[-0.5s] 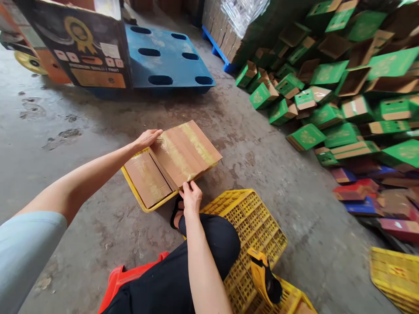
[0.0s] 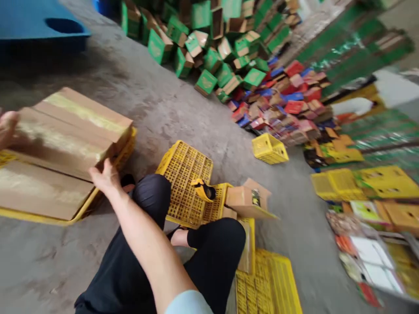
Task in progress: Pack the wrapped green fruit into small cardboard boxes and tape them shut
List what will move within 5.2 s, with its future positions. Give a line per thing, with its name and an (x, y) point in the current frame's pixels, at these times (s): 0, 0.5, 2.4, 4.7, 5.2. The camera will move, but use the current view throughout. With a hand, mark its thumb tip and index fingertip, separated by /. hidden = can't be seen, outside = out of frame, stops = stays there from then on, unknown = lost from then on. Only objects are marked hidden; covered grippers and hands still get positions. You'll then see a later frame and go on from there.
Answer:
taped small cardboard box: (59, 144) (77, 160) stops
small cardboard box with loose flaps: (229, 215) (229, 215) (238, 247) (200, 218) (197, 216)
right hand: (93, 167)/(98, 161) (229, 205)/(223, 189) unknown

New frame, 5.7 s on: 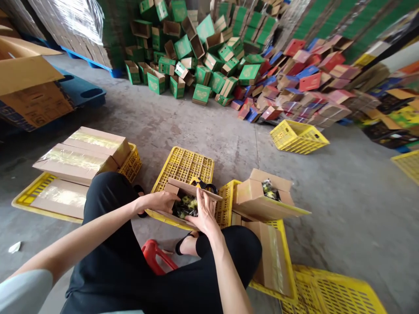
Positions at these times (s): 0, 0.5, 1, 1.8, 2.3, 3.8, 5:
left hand: (171, 213)/(181, 200) (180, 211)/(177, 200) (178, 201)/(177, 192) (174, 208)/(178, 185) (173, 209)/(177, 185) (174, 227)/(175, 202) (175, 227)/(166, 216)
right hand: (188, 217)/(198, 187) (187, 213)/(198, 185) (188, 215)/(199, 187) (198, 216)/(206, 189) (218, 220)/(208, 198) (192, 189)/(199, 180) (194, 230)/(205, 207)

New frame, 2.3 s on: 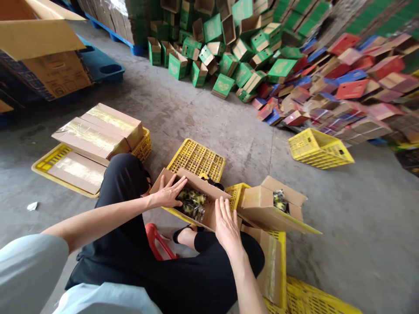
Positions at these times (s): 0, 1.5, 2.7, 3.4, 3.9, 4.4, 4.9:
left hand: (180, 203)/(187, 179) (179, 220)/(183, 196) (180, 220)/(172, 207) (182, 212)/(174, 200) (186, 210)/(184, 197) (186, 197)/(190, 194) (187, 191)/(189, 191)
right hand: (224, 222)/(219, 200) (202, 186)/(210, 178) (197, 226)/(211, 206) (186, 201)/(193, 190) (216, 208)/(213, 204) (210, 209)/(208, 203) (210, 204)/(208, 203)

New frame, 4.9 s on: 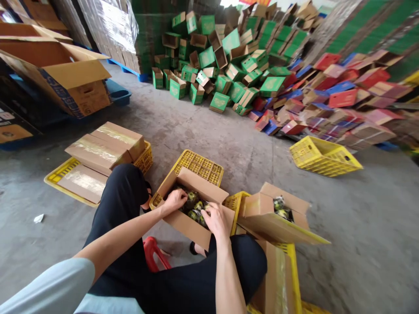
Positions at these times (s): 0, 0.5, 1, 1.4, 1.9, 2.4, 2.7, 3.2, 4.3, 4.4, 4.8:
plastic-wrapped green fruit: (194, 208) (197, 206) (196, 208) (195, 206) (196, 199) (198, 207) (197, 207) stops
left hand: (184, 198)/(186, 199) (192, 195)/(193, 195) (181, 203)/(188, 200) (181, 197)/(187, 195) (185, 181)/(184, 179) (190, 203)/(185, 203) (186, 208)/(188, 208) (180, 210)/(185, 207) (177, 195)/(182, 187) (176, 202)/(182, 190) (175, 200)/(183, 191)
right hand: (206, 211)/(205, 210) (194, 216)/(195, 207) (203, 208)/(198, 208) (198, 214)/(193, 208) (200, 215)/(193, 207) (192, 215)/(193, 208) (193, 213)/(194, 208) (192, 219)/(188, 209) (197, 211)/(192, 211) (205, 206)/(201, 205) (205, 200)/(200, 199)

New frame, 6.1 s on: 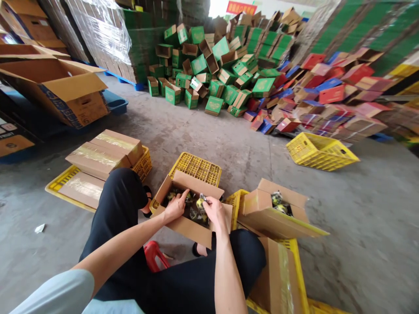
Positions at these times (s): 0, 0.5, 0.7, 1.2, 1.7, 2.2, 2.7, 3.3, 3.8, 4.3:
plastic-wrapped green fruit: (198, 207) (193, 208) (193, 206) (198, 205) (203, 207) (196, 213) (192, 210) (196, 210) (189, 207) (197, 207)
left hand: (183, 203)/(187, 190) (184, 201)/(185, 190) (190, 203)/(186, 191) (187, 207)/(186, 189) (179, 200)/(184, 191) (185, 197)/(188, 195) (186, 201)/(190, 200) (179, 197)/(186, 193) (182, 198)/(183, 192) (185, 209)/(184, 198)
right hand: (204, 202)/(201, 201) (204, 210)/(201, 206) (202, 214)/(200, 209) (210, 206)/(206, 207) (215, 203)/(211, 206) (212, 209)/(204, 211) (197, 207)/(193, 204) (206, 201)/(202, 203) (195, 208)/(191, 205) (210, 203)/(206, 205)

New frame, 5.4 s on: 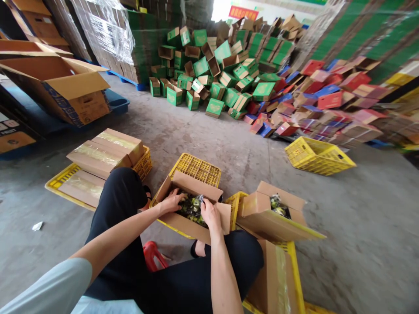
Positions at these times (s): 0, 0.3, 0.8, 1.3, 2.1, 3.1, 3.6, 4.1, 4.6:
plastic-wrapped green fruit: (192, 208) (194, 208) (189, 208) (188, 208) (189, 208) (198, 213) (190, 206) (194, 206) (194, 208)
right hand: (203, 203)/(201, 201) (203, 202)/(201, 200) (200, 201)/(200, 200) (192, 205)/(197, 202) (197, 211)/(191, 201) (205, 213)/(201, 215) (203, 209)/(200, 203) (205, 208)/(203, 201) (207, 208)/(205, 208)

